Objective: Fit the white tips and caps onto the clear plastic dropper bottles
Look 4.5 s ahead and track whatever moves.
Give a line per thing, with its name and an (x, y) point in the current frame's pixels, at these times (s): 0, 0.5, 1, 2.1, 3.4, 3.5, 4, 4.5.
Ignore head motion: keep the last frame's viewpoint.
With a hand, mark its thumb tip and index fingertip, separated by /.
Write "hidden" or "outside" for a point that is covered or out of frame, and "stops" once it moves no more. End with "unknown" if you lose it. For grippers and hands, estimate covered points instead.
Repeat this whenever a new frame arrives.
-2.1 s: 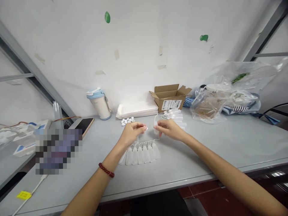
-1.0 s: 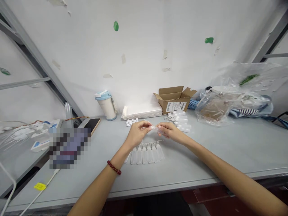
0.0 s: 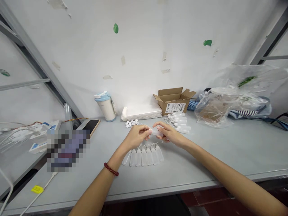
clear plastic dropper bottle: (160, 154) (160, 154) (160, 154) (160, 154) (160, 154) (160, 154) (162, 149) (157, 133)
small white cap: hidden hidden hidden hidden (133, 124) (137, 125) (146, 128) (151, 126)
left hand: (153, 131)/(153, 134) (152, 126)/(148, 136) (154, 130)/(153, 132) (154, 132)/(152, 135) (133, 127)/(134, 124) (139, 127)/(138, 124) (149, 129)/(147, 127) (152, 126)/(150, 125)
right hand: (156, 126)/(154, 128) (153, 131)/(153, 129) (157, 128)/(161, 136) (156, 126)/(164, 133) (168, 121)/(167, 124) (160, 137)/(163, 142) (162, 150)/(171, 151) (154, 135)/(158, 136)

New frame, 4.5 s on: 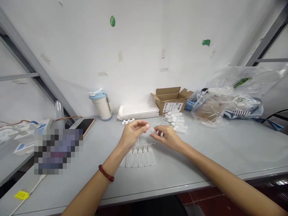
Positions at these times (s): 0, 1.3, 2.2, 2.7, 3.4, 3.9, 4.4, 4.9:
clear plastic dropper bottle: (155, 133) (156, 130) (156, 131) (155, 130) (156, 131) (156, 130) (156, 131) (164, 119)
small white cap: (148, 126) (149, 128) (150, 130) (148, 130) (150, 131) (149, 130) (150, 130) (158, 118)
left hand: (150, 126)/(147, 124) (151, 127)/(150, 131) (152, 127)/(148, 137) (151, 131)/(151, 134) (151, 130)/(149, 139) (150, 128)/(149, 138) (152, 131)/(151, 135) (137, 120)/(137, 119)
right hand: (151, 135)/(155, 136) (153, 131)/(154, 129) (154, 130)/(155, 129) (154, 130)/(154, 129) (153, 130)/(154, 129) (154, 130)/(154, 129) (154, 129)/(154, 133) (163, 117)/(164, 123)

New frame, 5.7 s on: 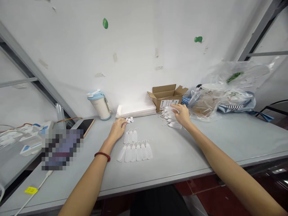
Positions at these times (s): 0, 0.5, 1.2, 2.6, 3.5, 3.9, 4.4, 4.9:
clear plastic dropper bottle: (175, 109) (170, 104) hidden hidden hidden hidden hidden hidden
clear plastic dropper bottle: (149, 151) (149, 151) (149, 151) (150, 128) stops
small white cap: hidden hidden (126, 127) (144, 126) (145, 126) (144, 123) (145, 127) (145, 126)
left hand: (125, 123)/(128, 123) (125, 124)/(129, 123) (126, 127)/(124, 129) (147, 125)/(143, 128) (146, 124)/(143, 131) (146, 126)/(147, 126) (146, 124)/(142, 133) (145, 124)/(145, 130)
right hand: (174, 109)/(169, 105) (174, 104)/(168, 103) (151, 148)/(158, 150) (146, 130)/(150, 128) (147, 128)/(149, 126) (148, 126)/(148, 124) (148, 128)/(149, 126) (146, 129)/(147, 127)

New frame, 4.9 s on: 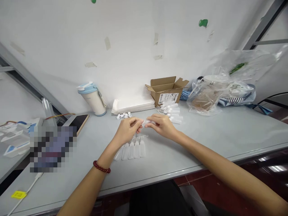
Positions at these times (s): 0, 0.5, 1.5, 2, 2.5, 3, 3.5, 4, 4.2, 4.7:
clear plastic dropper bottle: (149, 123) (150, 124) (150, 122) (150, 123) (150, 124) (157, 113) (176, 100) (175, 106) (175, 108) hidden
small white cap: (144, 123) (144, 123) (144, 123) (144, 124) (146, 127) (150, 114) (170, 100) (169, 107) (169, 108) hidden
left hand: (144, 121)/(143, 127) (146, 123)/(145, 126) (147, 123)/(146, 126) (147, 126)/(145, 127) (148, 127)/(145, 133) (130, 119)/(132, 118) (125, 120)/(130, 118) stops
right hand: (145, 126)/(146, 123) (144, 125)/(146, 125) (148, 118)/(156, 126) (146, 119)/(155, 127) (146, 119)/(156, 127) (154, 110)/(162, 119) (176, 100)/(172, 97) (173, 108)/(171, 106) (173, 109)/(171, 107) (147, 128)/(145, 128)

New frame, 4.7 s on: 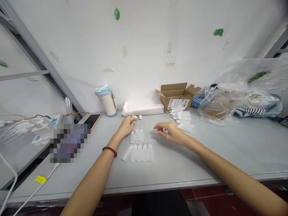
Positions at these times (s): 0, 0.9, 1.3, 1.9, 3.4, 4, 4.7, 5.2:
clear plastic dropper bottle: (150, 153) (158, 127) (155, 129) (159, 127) (162, 129) (159, 126) stops
small white cap: (135, 120) (147, 122) (150, 124) (152, 125) (155, 129) (153, 126) stops
left hand: (134, 122)/(138, 120) (149, 120)/(149, 125) (153, 124)/(153, 128) (154, 126)/(154, 125) (158, 131)/(159, 132) (158, 128)/(155, 130) (156, 125)/(155, 130) (157, 126)/(153, 134)
right hand: (156, 132)/(154, 131) (157, 133)/(154, 135) (157, 134)/(154, 138) (158, 125)/(160, 126) (159, 122)/(165, 129) (158, 125)/(158, 129) (158, 123)/(162, 130) (158, 122)/(167, 130)

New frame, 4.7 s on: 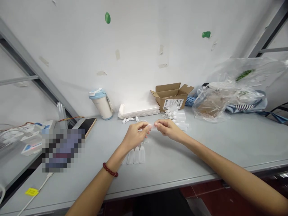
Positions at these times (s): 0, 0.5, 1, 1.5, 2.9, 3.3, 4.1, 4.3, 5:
clear plastic dropper bottle: (155, 126) (156, 126) (176, 111) (180, 115) hidden hidden hidden hidden hidden
clear plastic dropper bottle: (142, 155) (142, 155) (142, 155) (142, 155) (142, 155) (153, 130) (151, 131) (150, 131) (155, 126)
small white cap: (149, 126) (150, 127) (170, 111) hidden hidden hidden hidden hidden hidden
small white cap: hidden hidden hidden hidden (128, 123) (140, 124) (147, 128) (145, 128) (149, 126)
left hand: (151, 126)/(151, 131) (152, 127)/(149, 135) (123, 123)/(126, 119) (124, 123)/(127, 122) (129, 123)/(131, 121) (142, 124)/(141, 123) (149, 128)/(148, 127) (148, 128)/(147, 128) (149, 125)/(147, 125)
right hand: (154, 123)/(158, 131) (153, 123)/(162, 130) (173, 111)/(171, 111) (181, 120)/(178, 117) (145, 160)/(138, 158) (152, 137)/(148, 136) (155, 136)/(154, 142) (156, 134)/(153, 140) (156, 127)/(156, 129)

